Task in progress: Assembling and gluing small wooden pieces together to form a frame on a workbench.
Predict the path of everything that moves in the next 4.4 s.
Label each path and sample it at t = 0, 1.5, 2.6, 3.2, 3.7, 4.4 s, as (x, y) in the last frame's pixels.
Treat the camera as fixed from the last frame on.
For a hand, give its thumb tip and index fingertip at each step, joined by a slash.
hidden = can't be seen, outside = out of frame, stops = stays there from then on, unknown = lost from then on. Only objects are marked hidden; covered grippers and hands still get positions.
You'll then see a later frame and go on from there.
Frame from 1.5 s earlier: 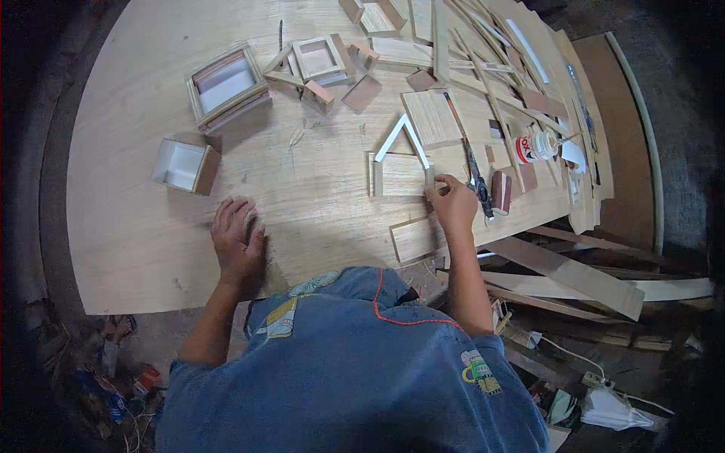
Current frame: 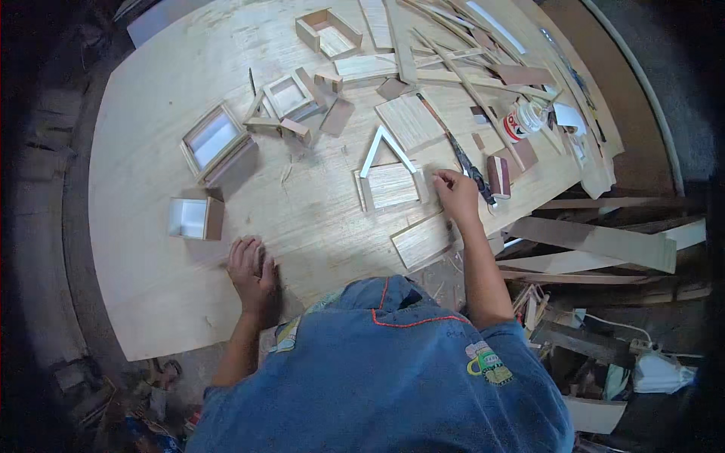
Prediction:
short thin wooden strip: (437, 178) (422, 178) hidden (415, 174) (405, 171) (399, 173)
left hand: (269, 260)/(258, 243) (272, 252)/(259, 234) (358, 225)/(338, 171) (370, 224)/(361, 181) (387, 229)/(389, 190) (394, 223)/(391, 193)
right hand: (434, 179)/(437, 174) (427, 198)/(419, 167) (418, 210)/(417, 171) (421, 180)/(408, 164) (404, 171)/(403, 170) (392, 175)/(397, 176)

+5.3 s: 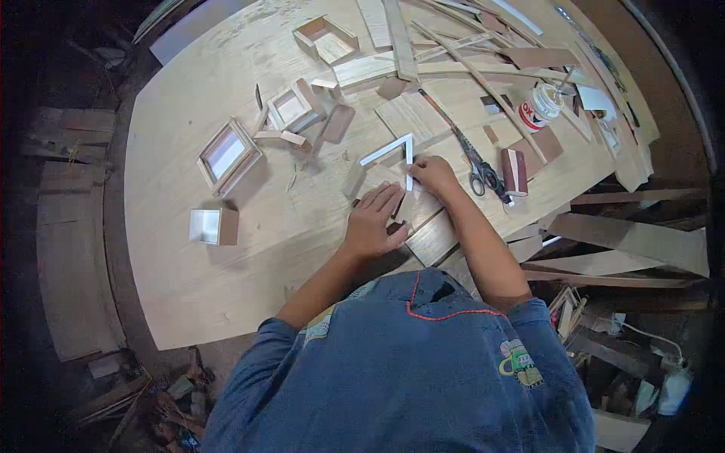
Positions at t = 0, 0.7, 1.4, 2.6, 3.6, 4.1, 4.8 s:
short thin wooden strip: (415, 177) (416, 184) (416, 189) (416, 189) (417, 208) stops
right hand: (403, 170)/(410, 173) (412, 180)/(412, 175) (415, 198)/(416, 180) (413, 197)/(414, 179) (655, 230)/(650, 205) unknown

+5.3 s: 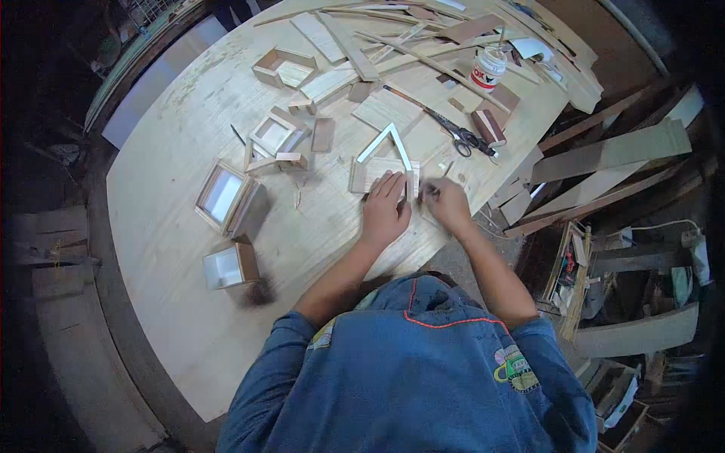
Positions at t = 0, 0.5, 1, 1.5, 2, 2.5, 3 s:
short thin wooden strip: (423, 190) (416, 164) (407, 130) hidden hidden hidden hidden
small brown rectangular wood piece: (455, 104) (455, 104) (455, 104) (455, 104) (414, 121) (370, 162) (367, 161)
left hand: (406, 203)/(402, 176) (405, 203)/(402, 175) (402, 206)/(399, 176) (403, 207)/(399, 176) (375, 222)/(365, 196) (354, 228)/(337, 207) (355, 226)/(337, 205)
right hand: (422, 194)/(424, 184) (420, 166)/(417, 163) (407, 116)/(408, 117) (451, 89)/(456, 88) (412, 124)/(411, 117) (378, 170)/(377, 162) (374, 171)/(375, 161)

